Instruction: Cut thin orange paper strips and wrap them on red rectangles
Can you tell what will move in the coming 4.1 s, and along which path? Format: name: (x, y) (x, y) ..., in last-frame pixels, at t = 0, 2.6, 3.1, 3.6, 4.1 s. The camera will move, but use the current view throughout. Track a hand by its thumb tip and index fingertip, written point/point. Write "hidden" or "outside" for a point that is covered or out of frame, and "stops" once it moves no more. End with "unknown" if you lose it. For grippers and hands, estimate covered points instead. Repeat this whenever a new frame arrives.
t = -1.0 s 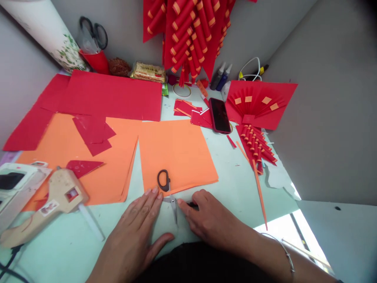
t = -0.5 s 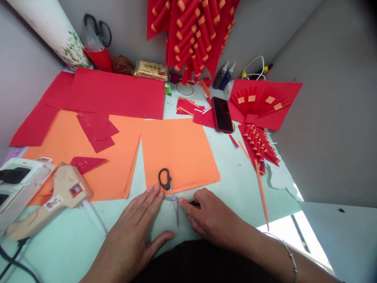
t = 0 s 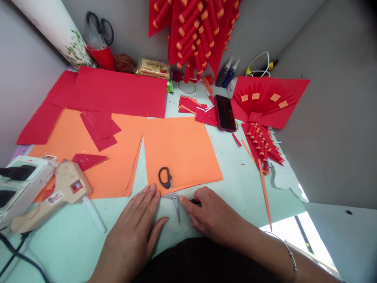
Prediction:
small black-handled scissors: (174, 197) (248, 164) stops
square orange paper sheet: (180, 153) (176, 151) (174, 158) (179, 160) (180, 161)
left hand: (164, 221)/(163, 195) (180, 199)/(175, 179) unknown
right hand: (191, 215)/(179, 199) (205, 186)/(200, 179) (194, 195)/(196, 189) (200, 200)/(197, 193) (206, 201)/(203, 201)

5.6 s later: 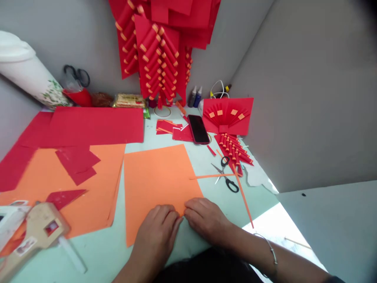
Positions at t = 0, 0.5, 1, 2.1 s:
square orange paper sheet: (160, 182) (163, 184) (164, 184) (161, 191)
left hand: (179, 219)/(180, 222) (180, 217)/(178, 219) (185, 216)/(183, 218) (188, 216)/(185, 225)
right hand: (189, 220)/(185, 219) (197, 213)/(193, 214) (198, 213)/(195, 214) (203, 214)/(201, 215)

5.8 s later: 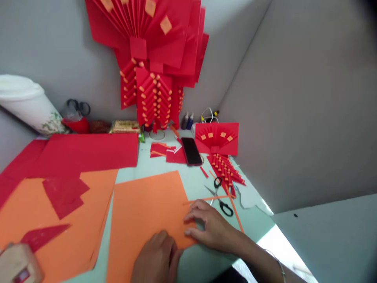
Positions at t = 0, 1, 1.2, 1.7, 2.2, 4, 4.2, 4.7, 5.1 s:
square orange paper sheet: (150, 216) (153, 219) (154, 218) (153, 219) (153, 219) (153, 224) (154, 215) stops
right hand: (187, 230)/(183, 220) (198, 239)/(199, 243) (198, 240)/(200, 243) (198, 239)/(201, 242) (199, 239)/(200, 238) (190, 265)/(181, 256) (195, 266)/(183, 254) stops

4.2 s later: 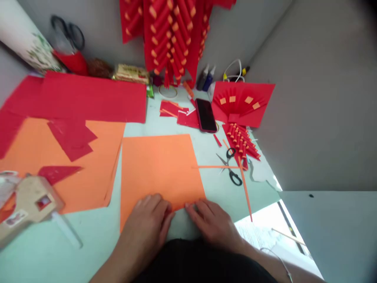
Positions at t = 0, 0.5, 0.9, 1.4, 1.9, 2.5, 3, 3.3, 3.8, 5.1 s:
left hand: (171, 213)/(169, 219) (170, 211)/(167, 219) (169, 211)/(163, 219) (165, 218)/(160, 222) (158, 219)/(155, 224) (155, 217)/(150, 226) (148, 219)/(143, 229) (145, 221)/(138, 230) (141, 227)/(134, 236) (131, 239)/(125, 242)
right hand: (199, 218)/(188, 207) (199, 216)/(187, 208) (197, 216)/(186, 207) (194, 219)/(184, 209) (195, 221)/(184, 209) (191, 224)/(176, 213) (190, 222)/(176, 212) (190, 223)/(176, 213) (193, 223)/(178, 213) (189, 229)/(175, 216)

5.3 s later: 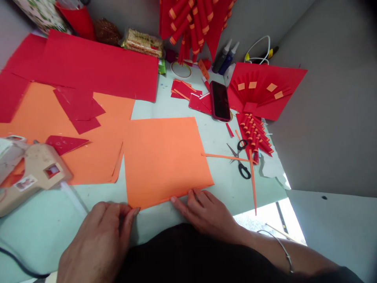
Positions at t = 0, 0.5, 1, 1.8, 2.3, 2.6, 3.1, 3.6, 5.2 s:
left hand: (134, 213)/(128, 216) (131, 216)/(122, 210) (144, 237)/(164, 223) (160, 231)/(168, 208) (161, 230)/(164, 205) (165, 219)/(170, 198) (177, 211)/(187, 195) (161, 216)/(166, 196) (145, 218)/(150, 199)
right hand: (190, 212)/(174, 199) (189, 209)/(173, 198) (188, 209)/(173, 198) (194, 209)/(183, 195) (218, 206)/(204, 188) (217, 203)/(204, 187) (215, 200)/(202, 186) (216, 204)/(202, 188) (182, 206)/(172, 192)

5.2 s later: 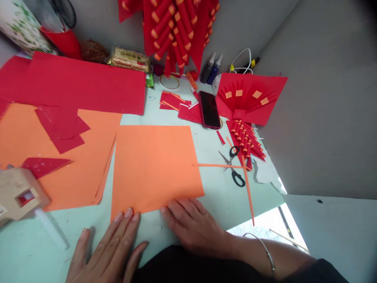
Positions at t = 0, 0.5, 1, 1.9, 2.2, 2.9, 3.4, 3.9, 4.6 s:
small black-handled scissors: (230, 165) (230, 165) (230, 165) (227, 163) (223, 170) (247, 160) (249, 161) (220, 179) (210, 182)
square orange paper sheet: (156, 167) (155, 166) (151, 167) (148, 165) stops
thin orange paper strip: (219, 165) (219, 165) (219, 165) (219, 165) (208, 169) (230, 145) stops
thin orange paper strip: (248, 190) (248, 190) (248, 190) (248, 190) (248, 190) (260, 199) (264, 186) stops
right hand: (174, 225)/(163, 209) (184, 220)/(175, 203) (196, 218)/(185, 202) (232, 175)/(229, 164) (232, 182)/(223, 174) (255, 166)/(242, 162) (262, 163)/(252, 160) (230, 191)/(220, 181) (219, 196)/(212, 183)

